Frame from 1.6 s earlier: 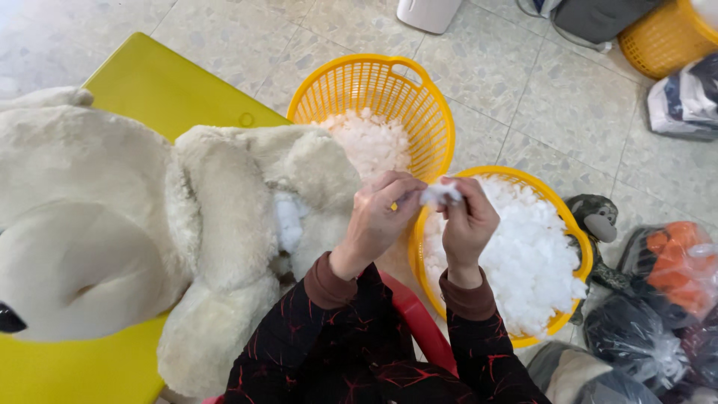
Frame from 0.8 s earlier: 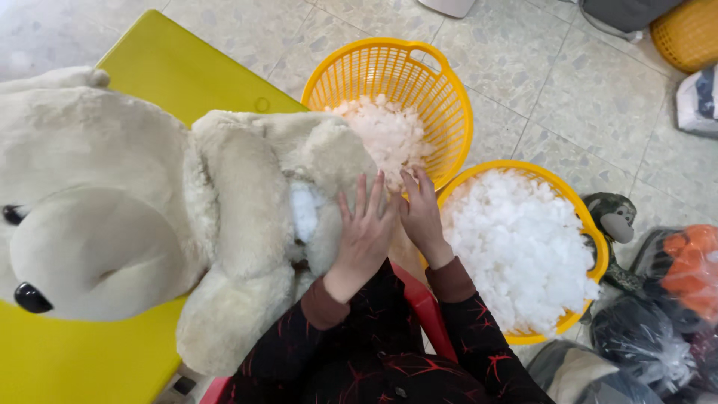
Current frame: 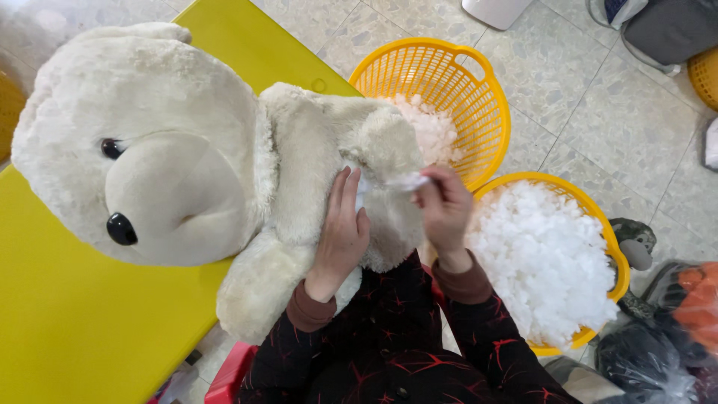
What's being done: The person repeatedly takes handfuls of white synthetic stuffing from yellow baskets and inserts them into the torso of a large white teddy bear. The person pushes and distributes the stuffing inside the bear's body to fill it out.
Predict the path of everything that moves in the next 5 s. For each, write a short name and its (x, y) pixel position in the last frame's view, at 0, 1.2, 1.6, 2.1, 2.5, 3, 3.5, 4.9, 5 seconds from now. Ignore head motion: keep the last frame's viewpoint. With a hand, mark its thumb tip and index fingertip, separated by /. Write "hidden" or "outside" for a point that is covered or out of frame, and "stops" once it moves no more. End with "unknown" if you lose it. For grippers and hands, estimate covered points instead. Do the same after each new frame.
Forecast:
large white teddy bear: (241, 174) (281, 175) (273, 178) (269, 172) (263, 177) (269, 174) (256, 172) (249, 178) (252, 179)
white stuffing tuft: hidden (379, 178) (542, 102) hidden hidden hidden hidden hidden hidden
white stuffing tuft: hidden hidden hidden hidden (373, 182) (456, 128) hidden hidden hidden
left hand: (357, 211)/(353, 170) (387, 163)/(388, 160) (527, 131)/(543, 115) (367, 186)/(368, 178) (366, 177)/(369, 176) (438, 145)/(438, 139) (399, 194)/(413, 162) (336, 189)/(348, 159) (342, 192)/(353, 163)
right hand: (426, 182)/(423, 179) (362, 185)/(362, 170) (359, 201)/(359, 177) (376, 197)/(386, 175) (365, 196)/(373, 172) (361, 178)/(365, 165) (367, 191)/(377, 167) (359, 201)/(369, 173) (350, 199)/(363, 166)

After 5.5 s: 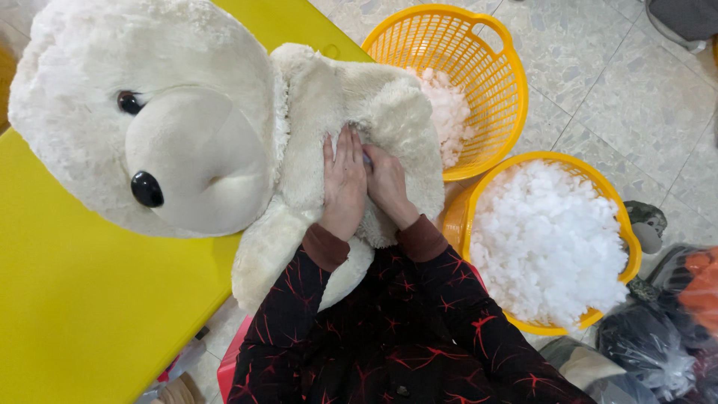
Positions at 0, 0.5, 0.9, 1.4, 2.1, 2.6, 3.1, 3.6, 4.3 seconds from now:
white stuffing tuft: (367, 160) (391, 149) (490, 145) (608, 142) hidden hidden hidden hidden hidden
white stuffing tuft: hidden hidden hidden hidden hidden (394, 149) (508, 153) (544, 167) (560, 147)
left hand: (356, 173)/(357, 134) (354, 173)/(354, 128) (488, 159)/(500, 109) (514, 113)/(549, 84) (382, 159)/(398, 112) (362, 162)/(362, 149) (499, 146)/(504, 129) (554, 119)/(576, 98) (500, 146)/(498, 140)
right hand: (364, 160)/(364, 145) (408, 152)/(407, 146) (498, 153)/(504, 139) (596, 142)/(608, 135) (365, 158)/(368, 133) (410, 146)/(403, 138) (513, 153)/(515, 136) (548, 160)/(552, 151) (581, 152)/(592, 148)

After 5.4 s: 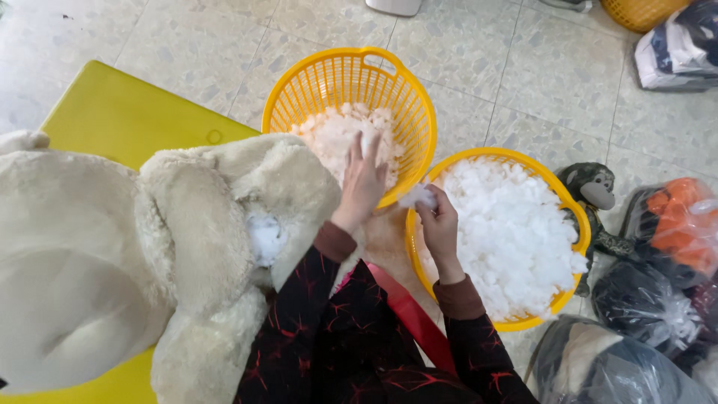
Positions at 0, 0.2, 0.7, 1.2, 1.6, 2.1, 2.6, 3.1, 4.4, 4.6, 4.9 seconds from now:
white stuffing tuft: hidden hidden hidden hidden hidden (315, 205) (390, 203) (442, 189) (361, 199) (348, 193) (370, 192)
left hand: (390, 164)/(383, 135) (420, 196)/(420, 184) (370, 182)/(363, 143) (219, 247)/(212, 220) (255, 249)/(249, 225) (248, 252)/(251, 246) (360, 205)/(362, 191) (411, 183)/(402, 153) (363, 197)/(361, 189) (355, 194)/(353, 188) (368, 189)/(364, 193)
right hand: (419, 201)/(424, 188) (419, 206)/(425, 201) (403, 170)/(415, 144) (269, 242)/(262, 227) (274, 231)/(267, 222) (324, 196)/(320, 184) (396, 198)/(402, 180) (448, 186)/(445, 172) (453, 175)/(455, 169) (398, 148)/(416, 123) (370, 202)/(372, 190)

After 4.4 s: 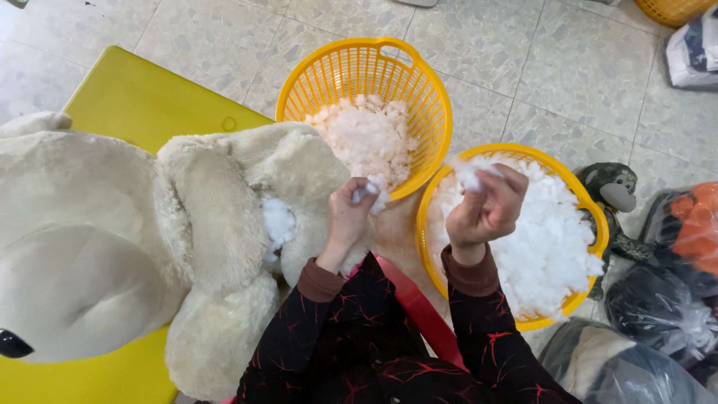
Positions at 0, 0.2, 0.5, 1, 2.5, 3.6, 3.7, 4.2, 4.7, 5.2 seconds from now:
white stuffing tuft: (374, 194) (362, 188) (383, 188) (434, 185) hidden hidden hidden hidden hidden hidden
white stuffing tuft: hidden hidden hidden hidden (303, 216) (385, 206) (377, 209) (386, 209) (429, 197) (464, 182)
left hand: (376, 192)/(374, 184) (368, 189)/(366, 182) (382, 184)/(378, 188) (404, 156)/(390, 116) (286, 241)/(272, 204) (372, 204)/(375, 190) (368, 203)/(370, 190) (375, 208)/(376, 198) (383, 135)/(378, 91) (423, 177)/(423, 149)
right hand: (471, 173)/(473, 167) (414, 144)/(434, 119) (382, 198)/(385, 186) (431, 192)/(429, 187) (300, 218)/(288, 210) (441, 184)/(441, 179) (466, 175)/(466, 168) (395, 211)/(391, 198) (433, 203)/(432, 191) (464, 184)/(474, 173)

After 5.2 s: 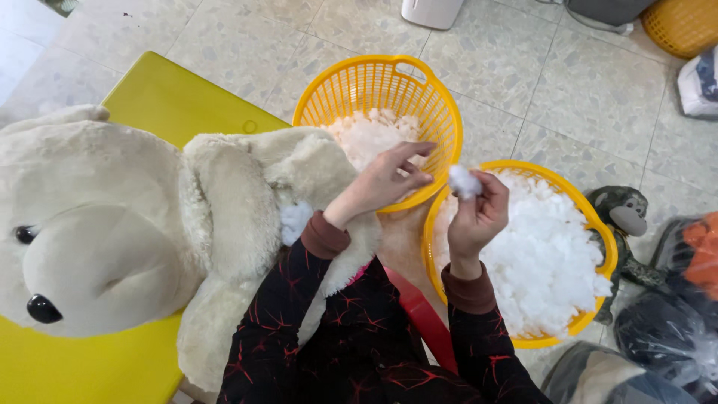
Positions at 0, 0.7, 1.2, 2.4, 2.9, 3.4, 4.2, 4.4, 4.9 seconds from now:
large white teddy bear: (182, 233) (182, 233) (164, 255) (159, 246) (122, 265) (132, 267) (144, 259) (144, 259) (145, 247)
white stuffing tuft: hidden hidden (287, 238) (400, 183) hidden hidden hidden hidden hidden
white stuffing tuft: hidden hidden hidden hidden hidden (302, 217) (360, 133) hidden hidden
left hand: (423, 176)/(425, 149) (387, 203)/(384, 163) (267, 265)/(253, 243) (289, 239)/(271, 208) (250, 240)/(226, 212) (237, 248)/(222, 223) (343, 147)/(339, 123) (343, 168)/(331, 134) (230, 229)/(212, 212)
right hand: (463, 184)/(473, 173) (406, 193)/(424, 156) (300, 230)/(294, 221) (406, 190)/(406, 181) (350, 199)/(358, 170) (292, 221)/(289, 217) (428, 151)/(429, 148) (394, 168)/(408, 137) (282, 234)/(278, 217)

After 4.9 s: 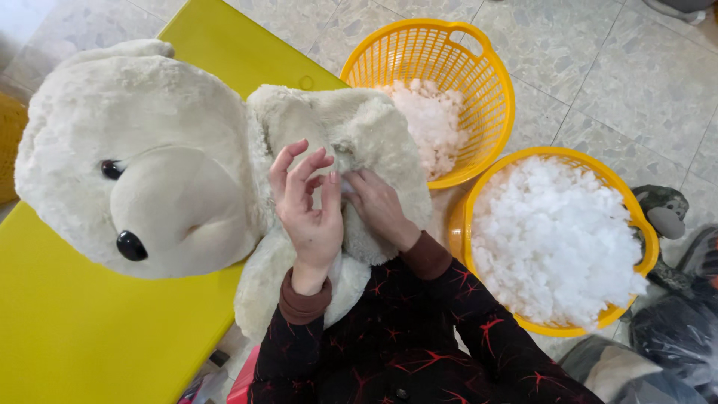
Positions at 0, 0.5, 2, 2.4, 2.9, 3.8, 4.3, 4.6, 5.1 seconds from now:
white stuffing tuft: hidden hidden (351, 177) (369, 175) (386, 197) (449, 187) (509, 202) (520, 194) (474, 193)
left hand: (332, 174)/(322, 153) (386, 192)/(377, 170) (322, 179)/(314, 156) (376, 188)/(346, 148) (396, 199)/(386, 168) (442, 193)/(429, 157) (472, 121)/(490, 95) (503, 185)/(501, 160) (449, 195)/(448, 185)
right hand: (351, 194)/(351, 176) (398, 182)/(392, 172) (360, 178)/(358, 170) (383, 178)/(378, 163) (409, 177)/(405, 169) (446, 195)/(447, 182) (510, 201)/(507, 193) (517, 200)/(520, 189) (539, 180)/(536, 175)

